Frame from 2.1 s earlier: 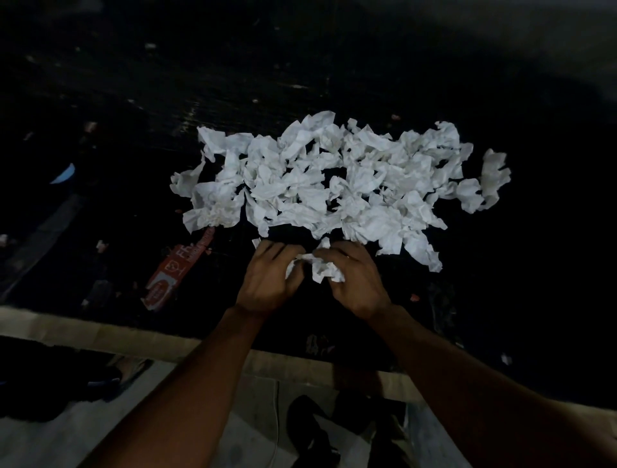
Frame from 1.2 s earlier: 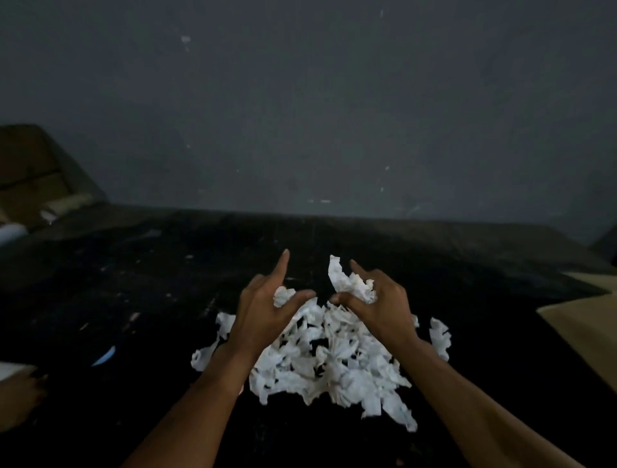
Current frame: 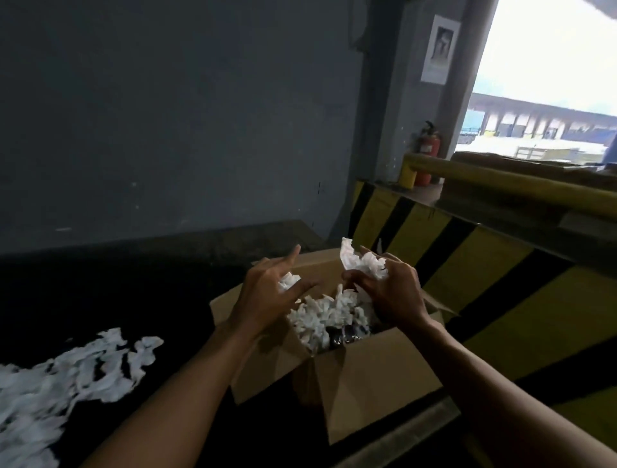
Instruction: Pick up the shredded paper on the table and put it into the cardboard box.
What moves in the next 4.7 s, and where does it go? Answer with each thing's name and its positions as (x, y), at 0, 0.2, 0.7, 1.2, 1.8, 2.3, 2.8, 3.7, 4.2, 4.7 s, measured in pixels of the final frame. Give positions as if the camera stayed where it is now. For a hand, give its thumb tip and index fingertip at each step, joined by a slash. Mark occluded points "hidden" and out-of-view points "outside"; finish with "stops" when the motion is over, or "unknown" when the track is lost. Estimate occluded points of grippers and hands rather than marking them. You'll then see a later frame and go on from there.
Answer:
small wad of white shredded paper: (287, 281) (313, 265) (315, 267) hidden hidden hidden hidden hidden hidden hidden
handful of white shredded paper: (363, 262) (375, 253) (350, 265) (326, 286) (330, 290) hidden hidden hidden hidden hidden
left hand: (318, 277)/(296, 244) (338, 261)/(318, 233) (333, 260)/(314, 247) (312, 281)/(298, 280) (304, 291)/(301, 288) (316, 271)/(301, 261) (272, 295)/(246, 280) outside (77, 354)/(68, 338) (86, 348)/(91, 330)
right hand: (343, 273)/(354, 260) (362, 262)/(367, 258) (340, 273)/(349, 275) (320, 296)/(322, 286) (332, 288)/(326, 268) (337, 265)/(334, 252) (292, 276)/(287, 253) (92, 403)/(99, 362) (117, 340)/(128, 315) (100, 378)/(137, 328)

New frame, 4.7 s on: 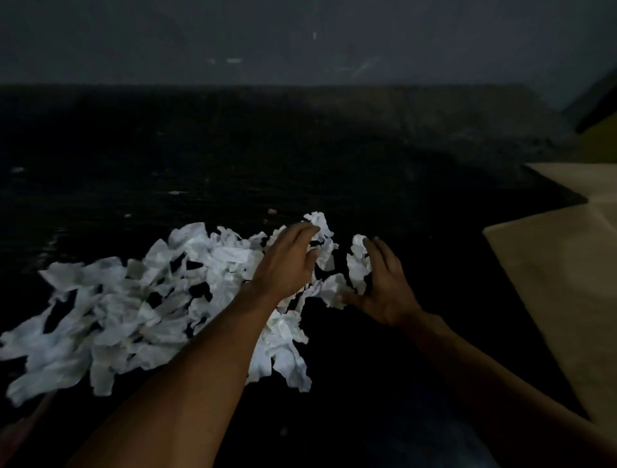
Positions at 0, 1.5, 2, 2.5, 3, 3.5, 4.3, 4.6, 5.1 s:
handful of white shredded paper: (318, 234) (322, 221) (291, 227) (305, 248) (307, 251) (303, 226) (520, 274) outside outside
handful of white shredded paper: (359, 262) (347, 270) (318, 294) (338, 248) (342, 259) (360, 222) (582, 239) outside outside
left hand: (316, 249)/(316, 225) (309, 220)/(318, 208) (277, 235)/(288, 206) (300, 248)/(301, 242) (316, 251)/(314, 223) (328, 232)/(311, 202) outside/(549, 220) outside outside
right hand: (336, 292)/(367, 236) (345, 262)/(349, 246) (319, 294)/(320, 280) (328, 257)/(328, 245) (335, 257)/(337, 245) (348, 222)/(359, 199) outside outside outside

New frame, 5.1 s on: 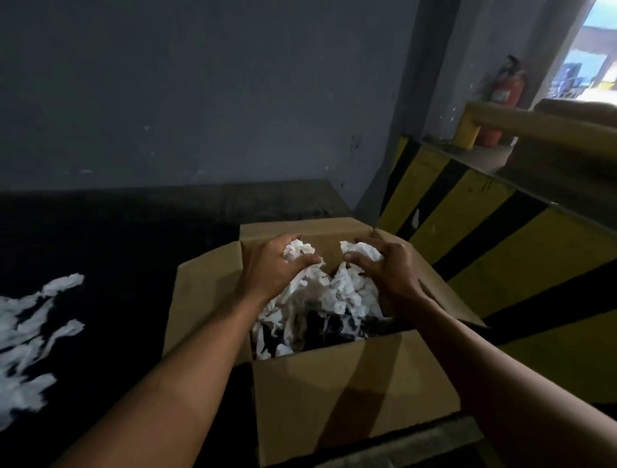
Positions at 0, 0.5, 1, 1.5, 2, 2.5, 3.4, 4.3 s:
handful of white shredded paper: (298, 252) (305, 290) (306, 303) hidden hidden hidden hidden hidden
handful of white shredded paper: (361, 252) (343, 279) (342, 291) hidden hidden hidden hidden hidden
small wad of white shredded paper: hidden hidden hidden hidden hidden outside outside (1, 399)
left hand: (321, 257)/(302, 238) (321, 298)/(311, 286) (327, 313)/(310, 288) (298, 269)/(275, 244) (39, 335)/(7, 285) outside outside outside
right hand: (343, 255)/(351, 243) (329, 287)/(332, 273) (337, 287)/(333, 276) (327, 264)/(330, 241) (69, 306)/(118, 254) outside outside outside

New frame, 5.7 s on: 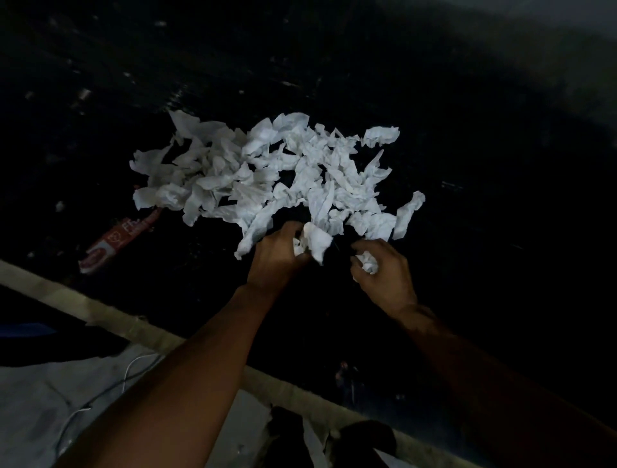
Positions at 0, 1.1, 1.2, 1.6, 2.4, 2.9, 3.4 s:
handful of white shredded paper: (308, 241) (388, 225) (408, 227) outside outside outside outside
small wad of white shredded paper: (366, 262) (539, 228) (592, 241) outside outside outside hidden
left hand: (316, 239)/(301, 232) (442, 232)/(391, 136) (472, 242)/(415, 133) outside outside outside outside
right hand: (352, 263)/(352, 248) (481, 221)/(507, 158) (523, 227)/(555, 156) outside outside outside outside

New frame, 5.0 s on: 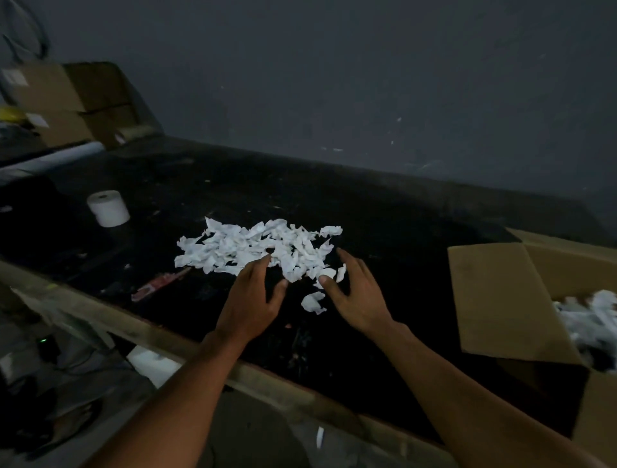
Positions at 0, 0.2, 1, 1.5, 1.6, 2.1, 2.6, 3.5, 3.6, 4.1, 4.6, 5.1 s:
handful of white shredded paper with long strip: hidden hidden (291, 249) (289, 259) (289, 257) (289, 253) (298, 222) (421, 217) (471, 224) outside outside outside
handful of white shredded paper: hidden hidden (311, 248) (303, 263) (302, 263) (311, 262) (334, 225) (493, 235) (552, 245) outside outside outside
left hand: (286, 279)/(269, 253) (285, 265)/(271, 241) (295, 262)/(299, 230) (289, 260)/(291, 253) (289, 259)/(293, 247) (293, 246)/(291, 249) (305, 220)/(304, 200) (437, 220)/(442, 184) (490, 227)/(495, 187) outside outside outside
right hand: (322, 274)/(340, 244) (312, 257)/(328, 233) (298, 260)/(318, 235) (298, 260)/(310, 259) (298, 262)/(309, 263) (309, 266)/(312, 257) (324, 228)/(345, 207) (471, 238)/(521, 210) (526, 251)/(582, 221) outside outside outside

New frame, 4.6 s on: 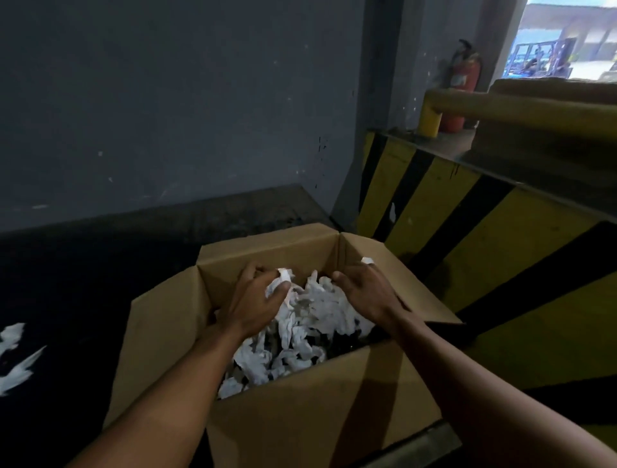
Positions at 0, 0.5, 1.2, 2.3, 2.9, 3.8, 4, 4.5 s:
handful of white shredded paper with long strip: (281, 287) (264, 312) hidden hidden hidden hidden hidden hidden
handful of white shredded paper: (349, 279) (312, 298) hidden hidden hidden hidden hidden hidden
left hand: (289, 283)/(283, 276) (261, 277)/(257, 275) outside outside outside outside outside outside
right hand: (336, 270)/(342, 292) (318, 275)/(312, 260) outside outside outside outside outside outside

